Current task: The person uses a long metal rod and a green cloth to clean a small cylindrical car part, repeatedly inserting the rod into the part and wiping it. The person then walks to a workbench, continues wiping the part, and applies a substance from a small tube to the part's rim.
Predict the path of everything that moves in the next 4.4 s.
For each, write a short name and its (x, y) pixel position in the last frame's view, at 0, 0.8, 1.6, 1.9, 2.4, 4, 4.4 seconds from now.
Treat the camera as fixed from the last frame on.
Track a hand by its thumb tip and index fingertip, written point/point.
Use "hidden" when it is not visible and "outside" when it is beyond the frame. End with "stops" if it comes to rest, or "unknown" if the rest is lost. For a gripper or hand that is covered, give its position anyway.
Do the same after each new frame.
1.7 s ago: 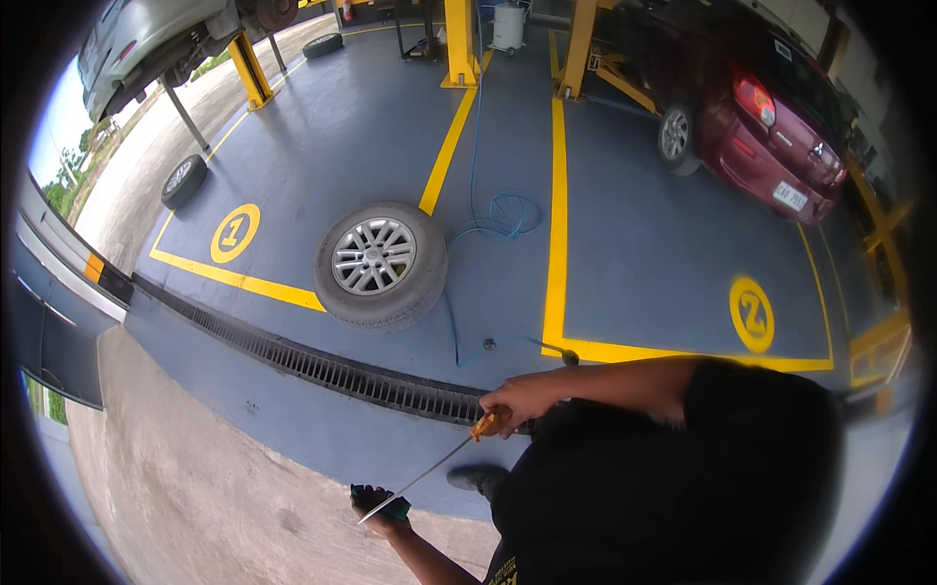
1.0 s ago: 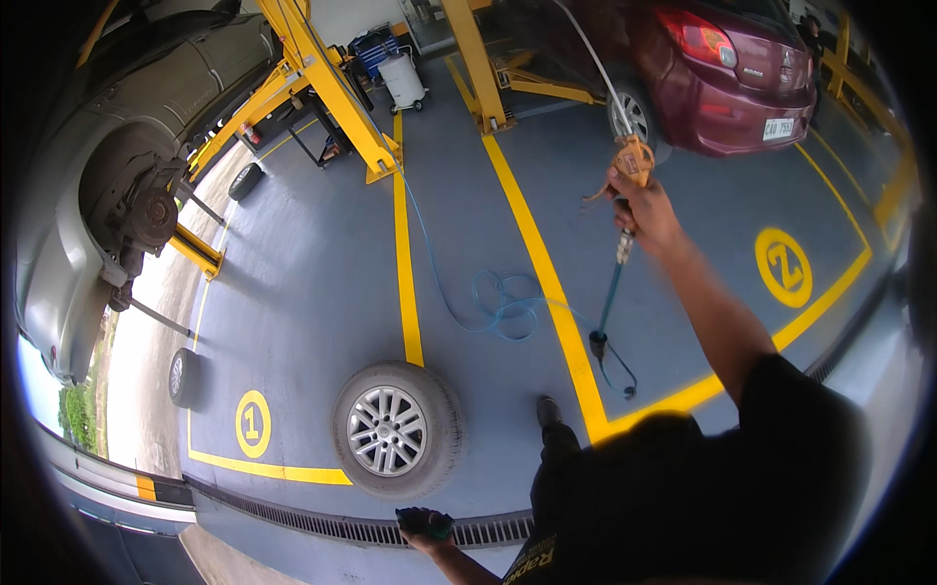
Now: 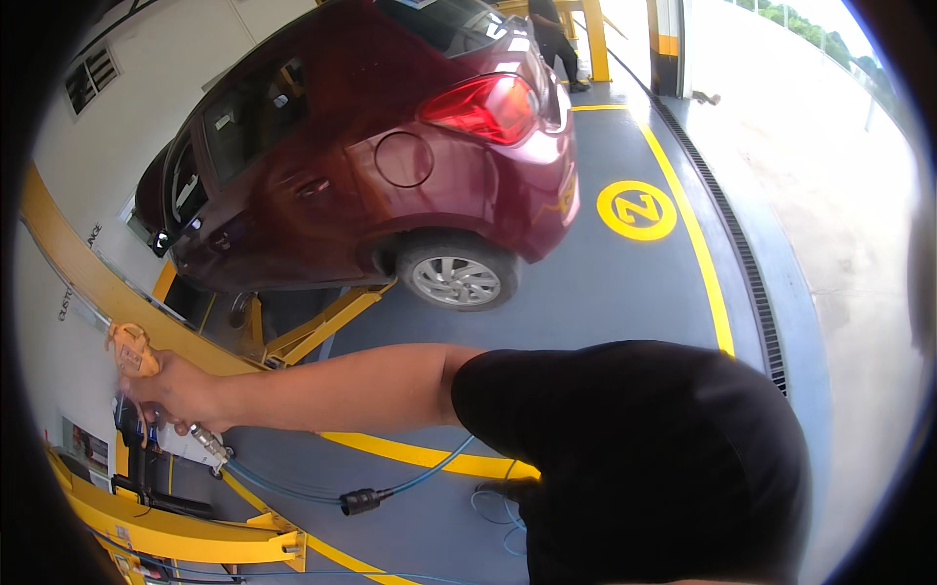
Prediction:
orange air blow gun with long metal nozzle: (132, 351) (112, 381) (135, 458) (159, 474) hidden (136, 468) (136, 468)
green and black cloth: hidden (267, 551) (186, 506) (177, 487) (188, 486) (190, 497) (178, 496)
left hand: (387, 574)/(399, 562) (253, 560)/(254, 550) (180, 520)/(182, 510) (174, 501)/(177, 496) (185, 504)/(187, 500) (191, 517)/(192, 514) (182, 518)/(178, 512)
right hand: (123, 376)/(138, 389) (110, 385)/(118, 393) (135, 462)/(137, 464) (161, 481)/(161, 480) (103, 481)/(102, 484) (143, 460)/(146, 461) (143, 497)/(147, 498)

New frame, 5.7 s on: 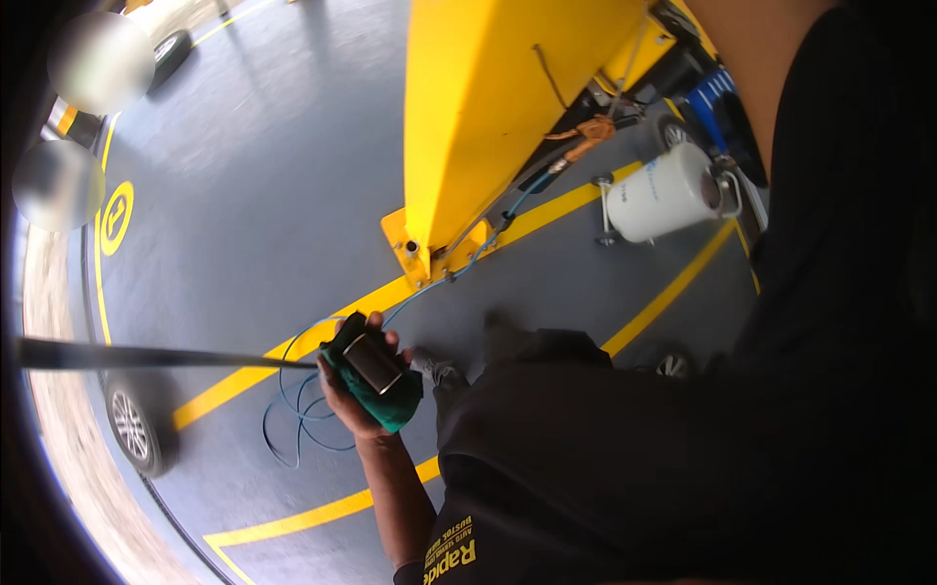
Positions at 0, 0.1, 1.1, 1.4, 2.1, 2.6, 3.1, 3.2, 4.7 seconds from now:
orange air blow gun with long metal nozzle: (594, 130) (594, 130) (594, 130) (597, 132) (633, 204) (478, 374) (446, 381) (443, 394) (596, 118)
green and black cloth: (384, 398) (382, 397) (412, 386) (428, 375) (395, 403) (348, 461) (339, 465) (340, 488) (384, 471)
small pleated cylindrical filter: (372, 363) (369, 365) (396, 352) (414, 337) (373, 383) (330, 452) (323, 454) (324, 478) (371, 453)
left hand: (320, 360)/(348, 319) (320, 359)/(350, 319) (342, 356)/(378, 306) (362, 338)/(395, 297) (328, 396)/(346, 360) (300, 472)/(307, 447) (299, 486)/(306, 462) (298, 490)/(306, 466) (320, 456)/(346, 428)
right hand: (359, 105)/(374, 99) (351, 90)/(368, 84) (568, 173)/(572, 175) (571, 157)/(569, 151) (615, 221)/(593, 191) (508, 337)/(498, 305) (473, 396)/(465, 362) (472, 402)/(463, 369) (571, 113)/(564, 111)

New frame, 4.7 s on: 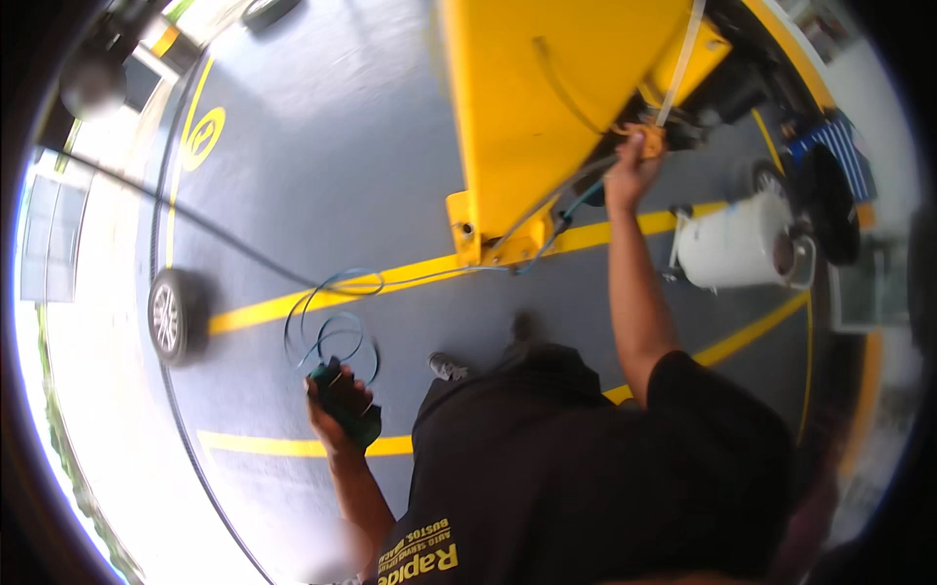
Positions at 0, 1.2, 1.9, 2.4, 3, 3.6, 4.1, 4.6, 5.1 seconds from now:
green and black cloth: (351, 414) (194, 508) (188, 559) outside outside outside outside outside outside
small pleated cylindrical filter: (347, 395) (189, 498) (166, 541) outside outside outside outside outside outside
left hand: (303, 380)/(335, 365) (188, 513)/(183, 494) (191, 570)/(186, 560) outside outside outside outside outside outside
right hand: (641, 132)/(637, 128) (165, 444)/(167, 442) (160, 539)/(168, 541) outside outside outside outside outside outside

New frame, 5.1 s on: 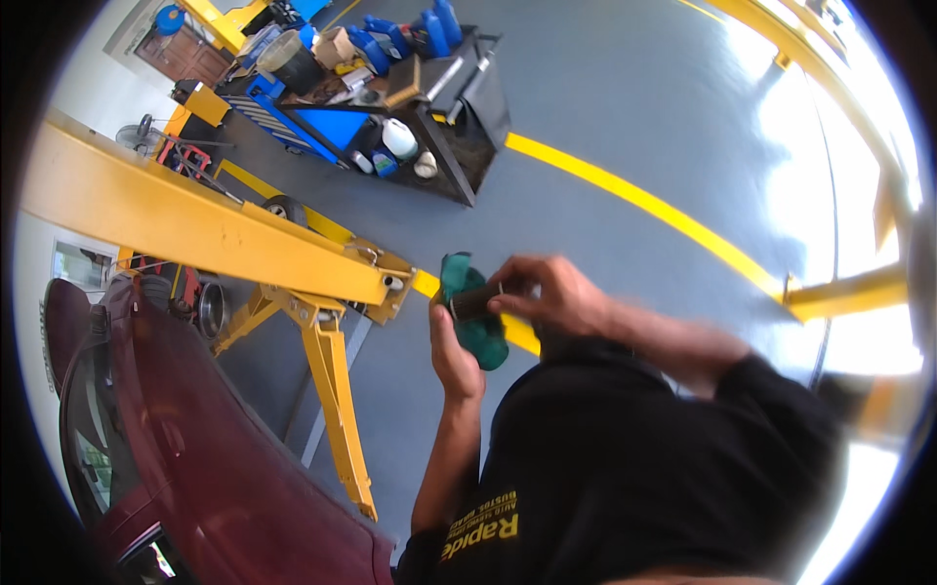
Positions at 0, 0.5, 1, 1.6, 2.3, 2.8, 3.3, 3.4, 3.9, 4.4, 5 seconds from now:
green and black cloth: (473, 319) (344, 152) (323, 91) (313, 71) (286, 92) (241, 96) (222, 84) (218, 89) (227, 92) (230, 77) (230, 77)
small pleated cylindrical filter: (477, 301) (348, 139) (336, 101) (329, 77) (295, 92) (243, 86) (227, 88) (222, 90) (231, 80) (233, 79) (216, 85)
left hand: (427, 313)/(454, 289) (327, 142)/(349, 141) (318, 90)/(336, 86) (317, 73)/(323, 73) (289, 92)/(295, 92) (245, 92)/(256, 94) (221, 85)/(230, 87) (219, 89)/(228, 91) (232, 88)/(235, 89) (224, 87)/(226, 79) (213, 87)/(221, 84)
right hand: (494, 309)/(496, 286) (363, 150)/(352, 131) (338, 91)/(345, 106) (333, 69)/(334, 79) (297, 84)/(298, 95) (243, 90)/(250, 81) (228, 81)/(233, 89) (221, 86)/(229, 90) (230, 84)/(235, 75) (230, 82)/(236, 75) (212, 86)/(220, 80)

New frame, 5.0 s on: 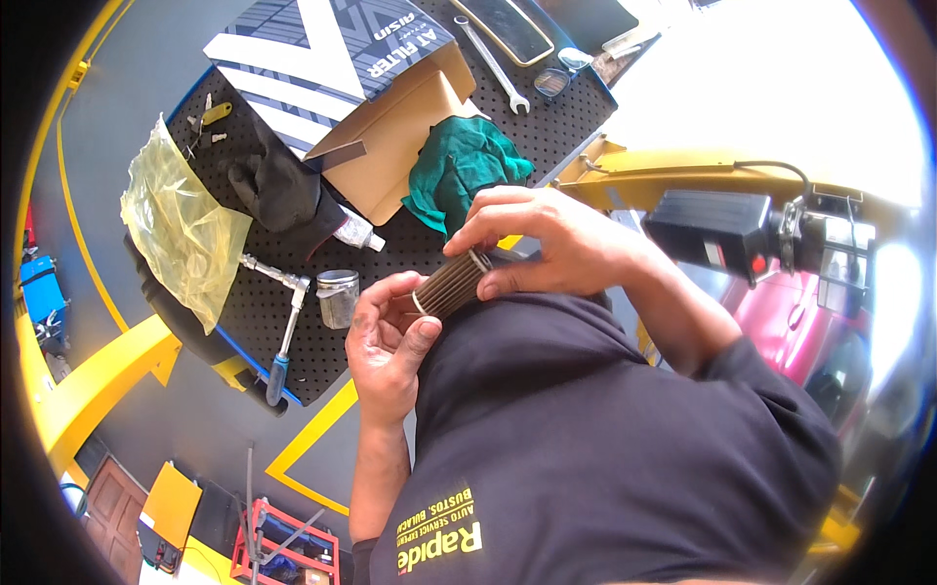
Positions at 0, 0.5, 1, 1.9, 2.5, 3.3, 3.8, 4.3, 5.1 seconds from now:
green and black cloth: (464, 171) (456, 189) (502, 189) (515, 175) (546, 149) (533, 173) (528, 195) (511, 123) (529, 138)
small pleated cylindrical filter: (451, 285) (408, 296) (423, 294) (392, 291) (401, 291) (402, 253) (415, 255) (397, 269) (464, 273)
left hand: (433, 323)/(411, 280) (420, 318)/(387, 279) (444, 256)/(449, 240) (440, 223)/(438, 211) (426, 223)/(442, 221) (462, 229)/(424, 197) (471, 240)/(434, 212) (433, 249)/(421, 223) (492, 251)/(469, 220)
right hand: (483, 297)/(451, 249) (487, 194)/(494, 160) (542, 216)/(523, 203) (552, 220)/(528, 162) (572, 179)/(549, 133) (536, 141)/(516, 146) (542, 193)/(532, 178) (533, 151)/(532, 123) (570, 204)/(536, 195)

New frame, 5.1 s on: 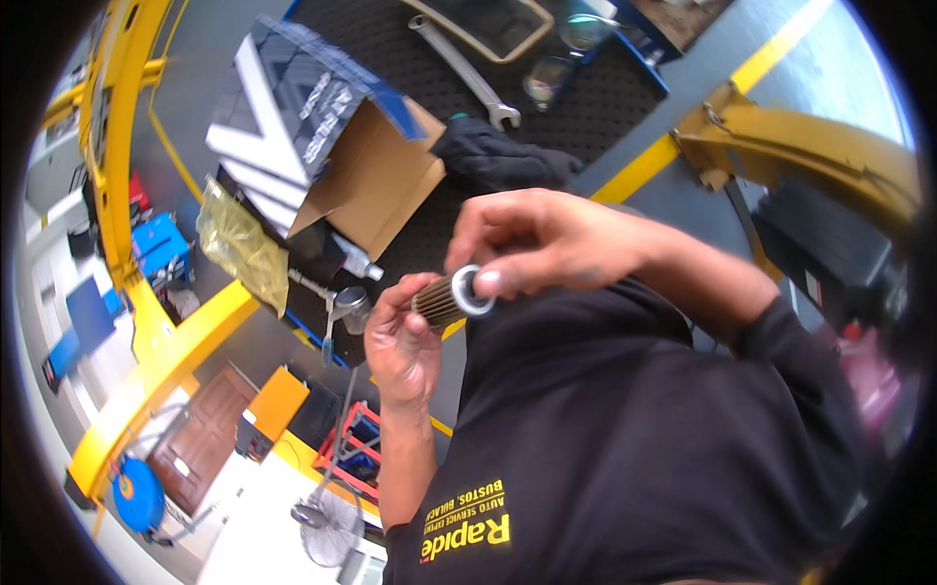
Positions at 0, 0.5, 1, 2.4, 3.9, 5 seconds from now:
small pleated cylindrical filter: (452, 297) (429, 302) (354, 284) (381, 325) (378, 306) (378, 306)
silver metal filter housing: (353, 309) (353, 309) (366, 308) (376, 327) (372, 317) (372, 317)
small silver-white tube: (357, 260) (357, 260) (357, 260) (357, 260) (393, 255) (430, 357)
left hand: (412, 324)/(416, 279) (402, 329)/(378, 302) (389, 317)/(354, 293) (401, 339)/(362, 314) (386, 369)/(386, 369) (421, 350)/(416, 350)
right hand: (482, 296)/(465, 268) (442, 313)/(430, 264) (361, 305)/(349, 269) (383, 352)/(361, 324) (403, 218)/(399, 200) (450, 364)/(447, 340)

